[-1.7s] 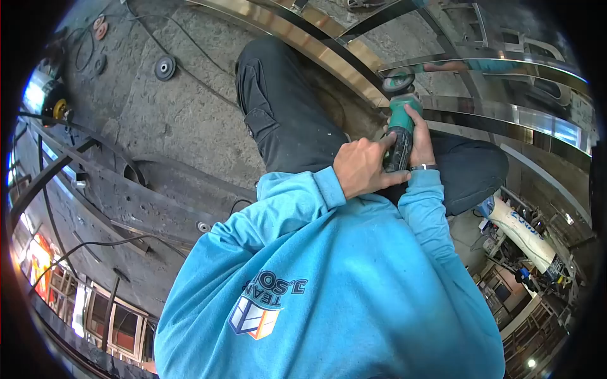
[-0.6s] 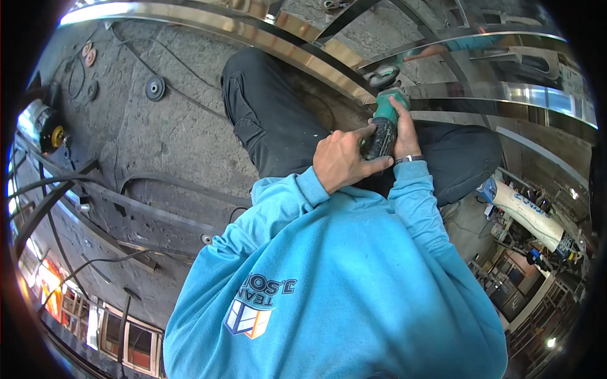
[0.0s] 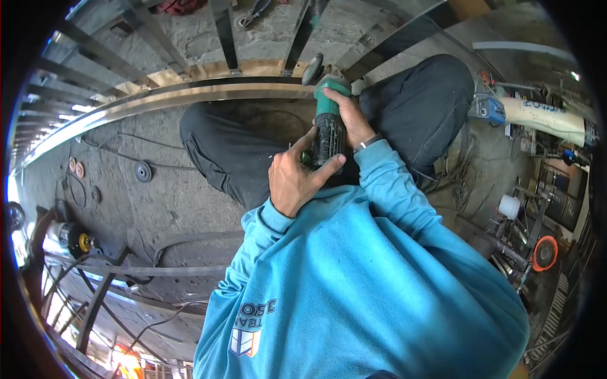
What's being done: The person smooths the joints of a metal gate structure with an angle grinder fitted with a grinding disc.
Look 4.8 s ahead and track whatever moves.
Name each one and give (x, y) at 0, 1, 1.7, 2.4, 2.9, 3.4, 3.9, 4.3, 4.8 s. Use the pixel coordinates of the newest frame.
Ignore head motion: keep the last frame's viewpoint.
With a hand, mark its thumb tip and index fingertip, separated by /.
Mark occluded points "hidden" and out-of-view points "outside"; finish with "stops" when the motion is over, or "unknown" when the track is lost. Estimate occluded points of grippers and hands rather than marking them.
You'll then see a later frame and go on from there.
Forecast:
green and black angle grinder: (329, 110) (322, 104) (318, 99) (317, 104) (318, 108) (325, 124) (292, 120) (278, 115) (267, 114)
green polishing compound block: hidden (302, 152) (296, 145) (301, 151) (287, 154) (270, 157) (251, 162) (232, 156) (211, 149)
left hand: (343, 162)/(312, 133) (340, 153)/(307, 128) (330, 146)/(300, 122) (336, 156)/(306, 134) (339, 162)/(307, 135) (342, 180)/(315, 148) (291, 163)/(262, 137) (273, 158)/(239, 126) (246, 151)/(224, 119)
right hand: (327, 87)/(324, 96) (316, 81)/(314, 88) (316, 77)/(315, 82) (314, 85)/(312, 88) (315, 85)/(314, 96) (327, 103)/(317, 118) (300, 94)/(291, 101) (291, 88)/(283, 95) (282, 90)/(272, 98)

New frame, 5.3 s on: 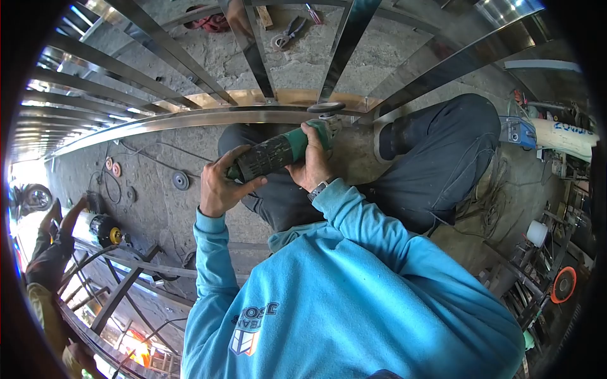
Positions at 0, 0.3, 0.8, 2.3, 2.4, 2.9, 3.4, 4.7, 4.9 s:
green and black angle grinder: (291, 147) (287, 146) (278, 177) (376, 172) (375, 173) (290, 179) (233, 169) (284, 178) (292, 181)
green polishing compound block: (233, 172) (229, 173) hidden (243, 123) (221, 96) (202, 40) hidden hidden hidden
left hand: (264, 181)/(247, 149) (260, 182)/(244, 150) (262, 232)/(240, 185) (277, 93)/(248, 87) (253, 63)/(218, 51) (233, 24)/(216, 6) (200, 241)/(218, 183) (255, 231)/(253, 197) (256, 232)/(259, 202)
right hand: (306, 123)/(298, 129) (302, 125)/(293, 131) (290, 149)/(279, 157) (367, 157)/(364, 177) (366, 158)/(363, 179) (283, 160)/(276, 175) (245, 149)/(239, 152) (287, 160)/(297, 153) (296, 161)/(306, 156)

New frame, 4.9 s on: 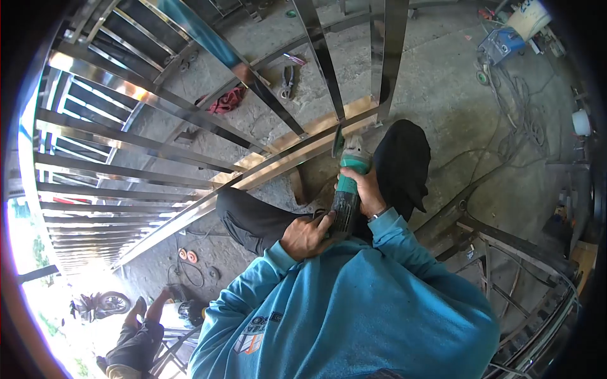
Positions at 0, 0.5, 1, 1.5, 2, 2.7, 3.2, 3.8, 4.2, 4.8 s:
green and black angle grinder: (348, 186) (349, 193) (350, 196) (349, 197) (348, 196) (363, 190) (352, 191) (345, 172) (355, 165) (366, 149)
green polishing compound block: hidden (296, 172) (328, 157) (330, 157) (328, 171) (333, 231) (331, 223) (330, 215) (329, 196) hidden
left hand: (338, 243)/(330, 214) (296, 167)/(303, 161) (341, 157)/(333, 148) (338, 156)/(330, 150) (333, 173)/(328, 161) (345, 242)/(352, 215) (340, 245)/(340, 216) (351, 233)/(347, 205) (349, 209)/(349, 191) (353, 143)/(363, 158)
right hand: (343, 168)/(350, 162) (346, 180)/(362, 170) (344, 184)/(361, 171) (343, 186)/(360, 171) (343, 184)/(361, 170) (365, 173)/(360, 174) (347, 176)/(359, 168) (336, 200)/(334, 178) (354, 188)/(360, 160) (382, 167)/(376, 142)

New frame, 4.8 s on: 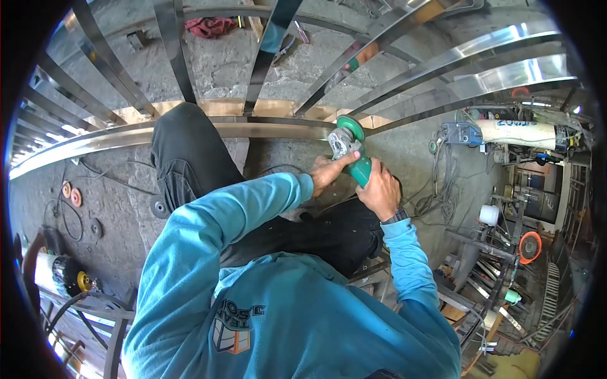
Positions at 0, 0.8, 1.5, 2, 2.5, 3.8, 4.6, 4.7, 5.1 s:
green and black angle grinder: (357, 163) (353, 158) (353, 156) (351, 156) (347, 155) (338, 154) (337, 152) (334, 151) (331, 150)
left hand: (357, 153)/(339, 166) (352, 152)/(334, 162) (353, 150)/(328, 154) (355, 148)/(326, 153) (352, 145)/(322, 150) (344, 151)/(336, 168) (346, 148)/(334, 161) (343, 147)/(331, 159) (339, 147)/(327, 156)
right hand: (363, 186)/(372, 162) (354, 174)/(363, 150) (354, 173)/(363, 150) (351, 172)/(361, 152) (345, 172)/(358, 152) (338, 173)/(350, 154) (329, 170)/(348, 152) (327, 168)/(345, 151) (320, 166)/(342, 151)

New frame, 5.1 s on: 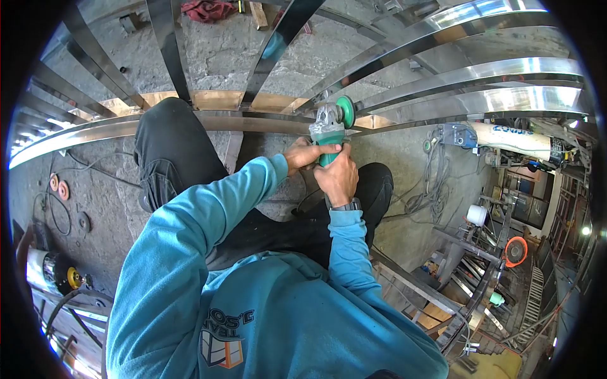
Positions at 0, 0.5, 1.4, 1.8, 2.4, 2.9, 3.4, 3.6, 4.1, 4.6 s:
green and black angle grinder: (330, 150) (343, 157) (358, 189) (337, 173) (328, 140) (321, 164) (324, 135) (329, 140) stops
green polishing compound block: hidden hidden (311, 224) (301, 211) hidden hidden hidden hidden hidden hidden
left hand: (339, 148)/(325, 155) (352, 161)/(339, 153) (334, 246)/(321, 224) (326, 225)/(306, 214) (325, 173)/(311, 173) (310, 206)/(294, 193) (314, 165)/(301, 143) (320, 170)/(308, 151) (325, 171)/(315, 157) (327, 170)/(315, 154)
right hand: (317, 166)/(341, 151) (328, 174)/(351, 157) (356, 202)/(352, 189) (333, 171)/(375, 146) (322, 130)/(350, 100) (319, 156)/(353, 127) (323, 121)/(352, 99) (325, 128)/(353, 103) stops

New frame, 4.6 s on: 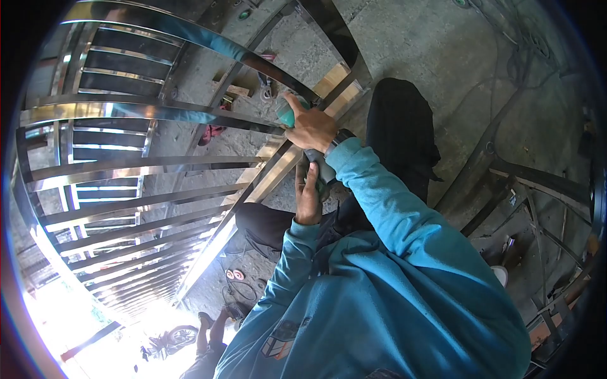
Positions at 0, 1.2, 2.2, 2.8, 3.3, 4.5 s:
green and black angle grinder: (303, 135) (309, 145) (314, 147) (306, 138) (304, 139) (329, 165)
left hand: (314, 164)/(310, 154) (317, 175)/(317, 165) (321, 177)/(318, 167) (312, 170)/(312, 166) (313, 172)/(312, 161) (337, 224)/(316, 186)
right hand: (292, 133)/(289, 94) (295, 139)/(300, 96) (302, 142)/(311, 98) (293, 136)/(307, 94) (293, 135)/(313, 96) (326, 158)/(342, 135)

